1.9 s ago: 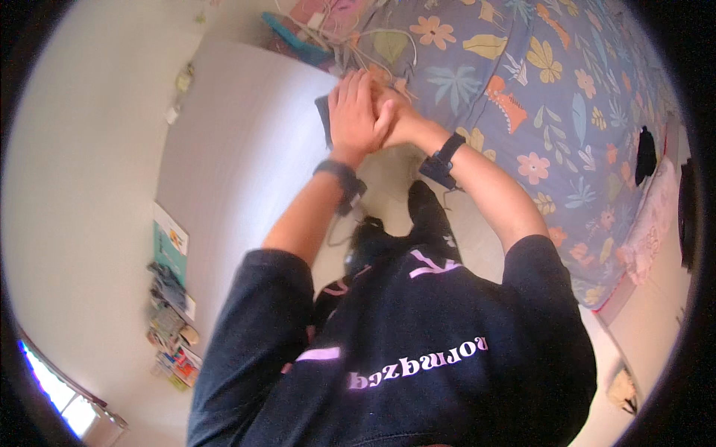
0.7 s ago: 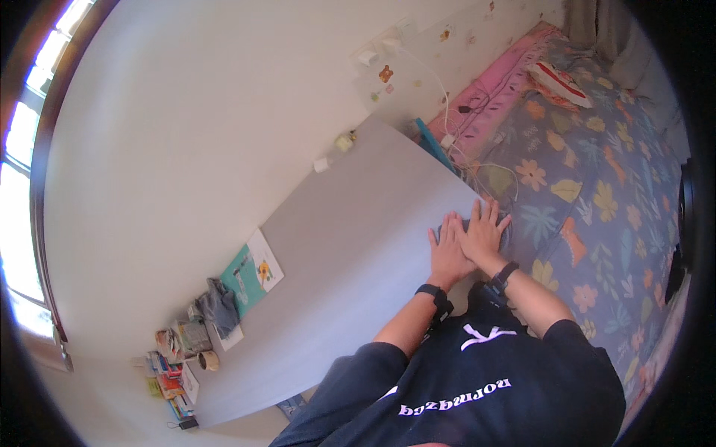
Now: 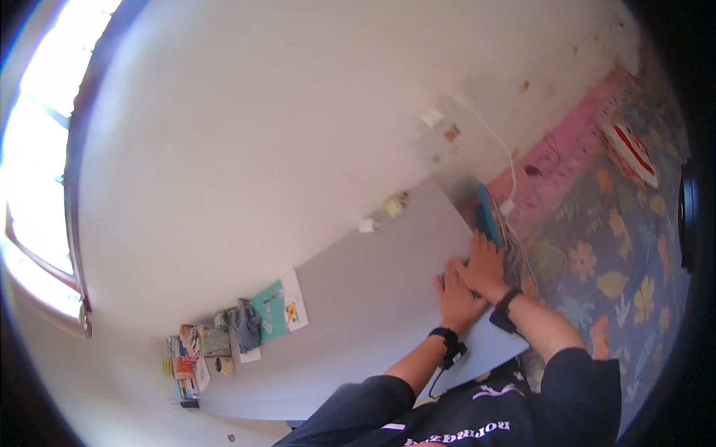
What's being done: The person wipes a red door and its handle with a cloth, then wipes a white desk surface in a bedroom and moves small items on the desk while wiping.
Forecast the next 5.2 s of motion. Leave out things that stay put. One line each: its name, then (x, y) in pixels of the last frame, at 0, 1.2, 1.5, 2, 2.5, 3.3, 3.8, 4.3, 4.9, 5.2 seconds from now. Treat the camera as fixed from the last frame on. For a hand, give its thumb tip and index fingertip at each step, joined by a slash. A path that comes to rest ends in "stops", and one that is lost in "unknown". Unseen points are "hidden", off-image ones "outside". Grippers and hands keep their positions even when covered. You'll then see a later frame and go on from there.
dark grey cleaning cloth: (475, 277) (477, 329) (436, 351) (387, 375) (377, 387) (396, 342) (395, 335) (396, 327) (382, 329) (356, 298)
left hand: (492, 290)/(463, 261) (469, 353)/(450, 320) (437, 365)/(415, 340) (388, 390)/(367, 365) (374, 406)/(354, 374) (399, 385)/(391, 328) outside outside (290, 394)/(276, 397) (290, 392)/(275, 396)
right hand: (456, 260)/(478, 231) (448, 330)/(456, 305) (416, 370)/(415, 340) (402, 392)/(367, 372) (379, 405)/(357, 380) (411, 356)/(393, 334) (411, 343)/(395, 324) (411, 336)/(397, 316) (388, 345)/(379, 318) (369, 310)/(353, 289)

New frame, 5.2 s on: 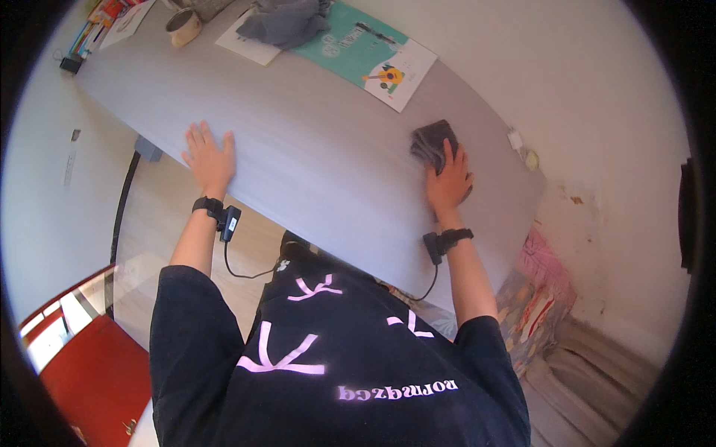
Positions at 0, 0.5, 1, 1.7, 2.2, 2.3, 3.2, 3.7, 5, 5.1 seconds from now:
dark grey cleaning cloth: (437, 146) (452, 96) (454, 94) (366, 178) (315, 162) (303, 155) (162, 113) (117, 87) (124, 107) (126, 109)
left hand: (228, 134)/(200, 121) (228, 140)/(200, 126) (236, 135)/(206, 121) (264, 133)/(236, 112) (273, 162)/(280, 140) (268, 163)/(278, 145) (140, 132)/(145, 123) (110, 108)/(108, 76) (121, 98)/(128, 86) (123, 98)/(129, 87)
right hand: (428, 166)/(448, 141) (450, 111)/(464, 91) (450, 111)/(462, 91) (356, 200)/(375, 173) (306, 186)/(324, 157) (296, 181)/(312, 150) (164, 143)/(167, 107) (121, 102)/(117, 80) (122, 108)/(129, 91) (123, 110)/(131, 93)

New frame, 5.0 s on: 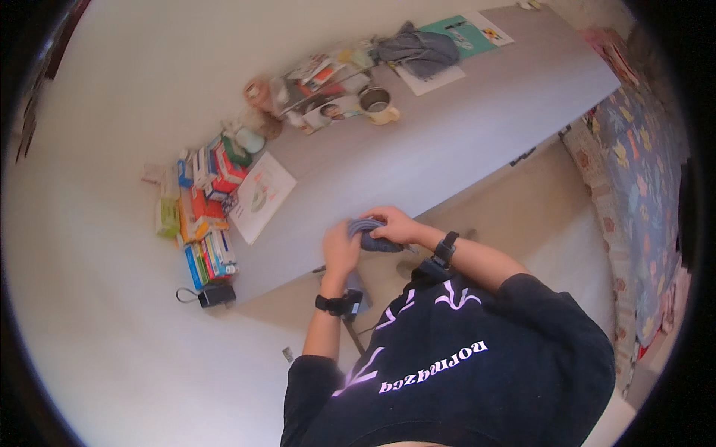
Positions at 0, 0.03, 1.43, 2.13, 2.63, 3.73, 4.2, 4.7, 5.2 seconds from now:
dark grey cleaning cloth: (373, 235) (377, 232) (499, 140) (534, 111) (557, 96) (592, 78) (595, 78) (595, 85) (590, 99)
left hand: (358, 233)/(350, 221) (362, 230)/(355, 218) (506, 162)/(508, 128) (553, 128)/(549, 104) (570, 116)/(569, 93) (601, 95)/(601, 79) (605, 95)/(605, 83) (594, 99)/(597, 89) (585, 101)/(596, 97)
right hand: (374, 234)/(360, 219) (379, 233)/(365, 218) (516, 146)/(511, 143) (561, 112)/(553, 117) (576, 102)/(570, 104) (604, 87)/(600, 87) (609, 92)/(604, 90) (601, 104)/(602, 100) (596, 263)/(593, 265)

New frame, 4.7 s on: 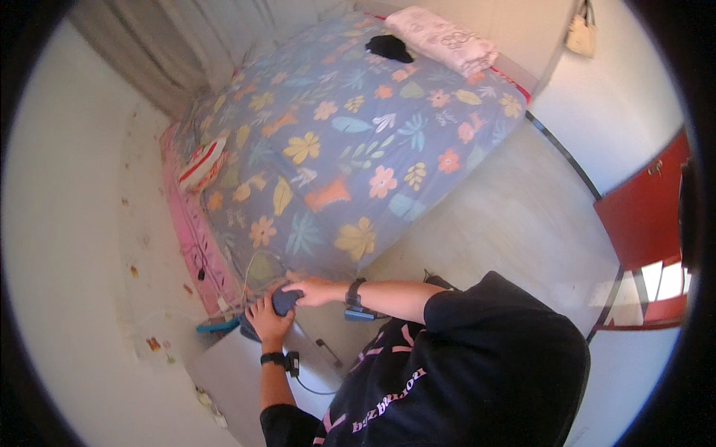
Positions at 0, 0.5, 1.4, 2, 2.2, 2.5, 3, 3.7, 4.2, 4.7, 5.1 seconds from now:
dark grey cleaning cloth: (276, 305) (298, 304) (492, 121) (570, 138) (593, 150) (618, 158) (634, 201) (665, 196) (654, 161) stops
left hand: (303, 311)/(278, 295) (304, 311)/(289, 293) (489, 133)/(491, 117) (561, 136)/(565, 135) (560, 128)/(562, 129) (568, 108)/(568, 108) (604, 113)/(603, 115) (651, 130)/(653, 127) unknown
right hand: (306, 298)/(294, 286) (477, 231)/(480, 234) (513, 144)/(503, 145) (582, 142)/(574, 137) (603, 156)/(597, 151) (623, 161)/(621, 159) (640, 212)/(639, 206) (665, 193)/(667, 199) (648, 157)/(654, 158) stops

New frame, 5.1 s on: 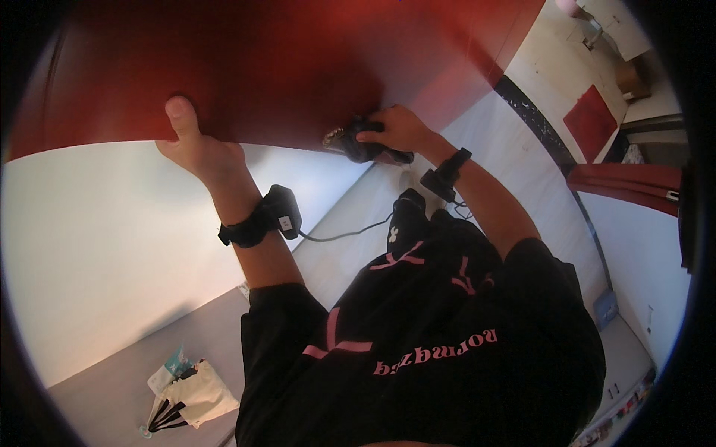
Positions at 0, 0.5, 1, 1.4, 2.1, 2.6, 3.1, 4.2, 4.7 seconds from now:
dark grey cleaning cloth: (367, 141) (465, 160) (640, 80) hidden hidden hidden hidden hidden hidden
left hand: (175, 101)/(166, 77) (195, 91)/(183, 79) (233, 76)/(199, 63) (232, 72)/(202, 64) (260, 94)/(237, 97) (271, 97)/(238, 97) (261, 128)/(227, 108) (223, 199)/(205, 178) (220, 201)/(198, 172)
right hand: (358, 139)/(369, 128) (454, 132)/(457, 137) (639, 79)/(641, 66) unknown

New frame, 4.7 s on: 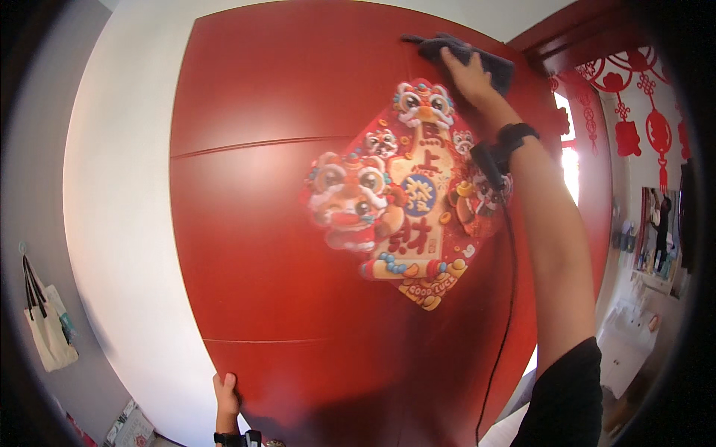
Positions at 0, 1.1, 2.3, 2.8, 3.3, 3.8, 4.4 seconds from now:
dark grey cleaning cloth: (464, 61) (445, 66) (229, 214) (318, 322) (435, 323) (498, 257) (498, 127)
left hand: (227, 376)/(229, 361) (229, 396)/(235, 381) (233, 396)/(237, 381) (227, 407)/(230, 392) (209, 419)/(209, 399) (199, 421)/(194, 399) (188, 405)/(194, 395)
right hand: (436, 51)/(466, 44) (432, 63)/(438, 66) (229, 258)/(198, 202) (309, 361)/(291, 318) (423, 344)/(429, 307) (490, 267)/(501, 243) (472, 107)/(494, 101)

